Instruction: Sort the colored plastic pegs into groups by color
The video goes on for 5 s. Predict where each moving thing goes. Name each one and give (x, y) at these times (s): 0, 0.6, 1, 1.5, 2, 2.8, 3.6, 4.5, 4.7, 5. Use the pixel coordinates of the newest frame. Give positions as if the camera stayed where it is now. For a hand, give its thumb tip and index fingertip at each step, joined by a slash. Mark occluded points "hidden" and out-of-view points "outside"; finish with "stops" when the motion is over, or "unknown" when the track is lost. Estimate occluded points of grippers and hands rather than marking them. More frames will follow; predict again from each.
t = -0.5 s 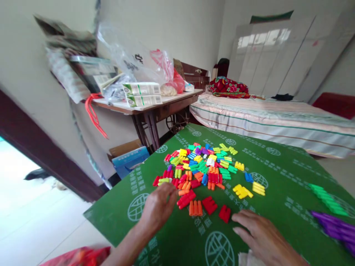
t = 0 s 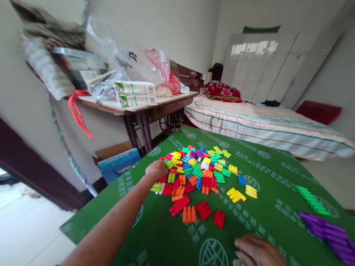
purple peg block: (186, 200) (223, 210) (252, 218) (325, 210) hidden hidden hidden hidden hidden hidden
purple peg block: (200, 154) (200, 154) (200, 154) (200, 154) (200, 154) (199, 152) (206, 173) (222, 208) (254, 209) (343, 234)
left hand: (166, 170)/(163, 170) (214, 204)/(210, 208) (236, 221)/(232, 219) (227, 217)/(224, 219) (225, 199)/(222, 197) (205, 195)/(209, 195) (207, 182)/(199, 170) (222, 210)/(225, 195) (220, 208)/(224, 191) (219, 207)/(220, 191)

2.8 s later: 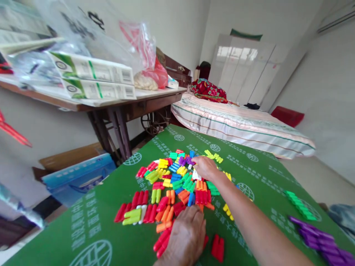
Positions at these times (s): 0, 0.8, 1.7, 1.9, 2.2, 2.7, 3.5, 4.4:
purple peg block: (190, 160) (201, 189) (224, 237) (259, 232) (337, 245) hidden hidden hidden
left hand: (201, 220)/(205, 219) (204, 204)/(192, 185) (227, 246)/(227, 219) (224, 242)/(225, 215) (220, 238)/(221, 214) (220, 237)/(219, 214) (222, 235)/(217, 211) (223, 231)/(216, 211)
right hand: (195, 166)/(192, 165) (206, 192)/(202, 197) (230, 257)/(227, 238) (269, 251)/(260, 231) outside/(337, 245) unknown

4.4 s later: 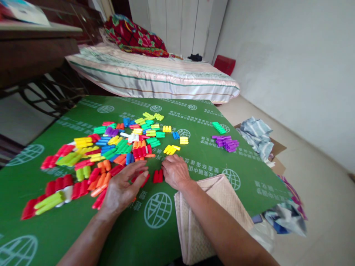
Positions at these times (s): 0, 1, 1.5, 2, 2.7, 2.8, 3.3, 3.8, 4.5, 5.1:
purple peg block: (112, 132) (112, 132) (112, 132) (118, 133) (128, 137) (128, 137) (162, 156) (160, 161) (219, 139) (218, 141)
right hand: (163, 168)/(164, 170) (163, 168)/(163, 170) (163, 169)/(162, 172) (163, 170)/(160, 174) (162, 170)/(159, 172) (162, 169)/(158, 170) (158, 163)/(159, 157) (156, 169)/(161, 162) (224, 141)/(221, 139) (223, 141)/(220, 139)

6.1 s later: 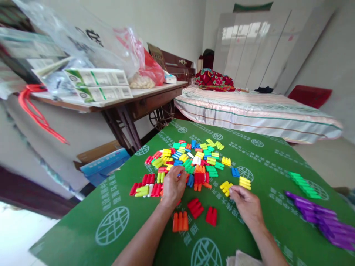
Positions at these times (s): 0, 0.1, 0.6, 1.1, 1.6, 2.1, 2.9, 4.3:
green peg block: (191, 163) (191, 163) (191, 163) (191, 163) (191, 163) (193, 167) (198, 173) (252, 183)
left hand: (184, 172)/(187, 172) (181, 171)/(184, 170) (188, 179)/(188, 172) (190, 179)/(191, 172) (188, 176)/(189, 175) (192, 174)/(189, 169) (196, 172)/(195, 171) (243, 213)/(245, 201)
right hand: (230, 190)/(228, 190) (230, 190)/(228, 190) (229, 191)/(227, 191) (228, 188)/(226, 191) (228, 189)/(226, 191) (228, 189)/(225, 191) (229, 187)/(225, 189) (259, 185)/(256, 182)

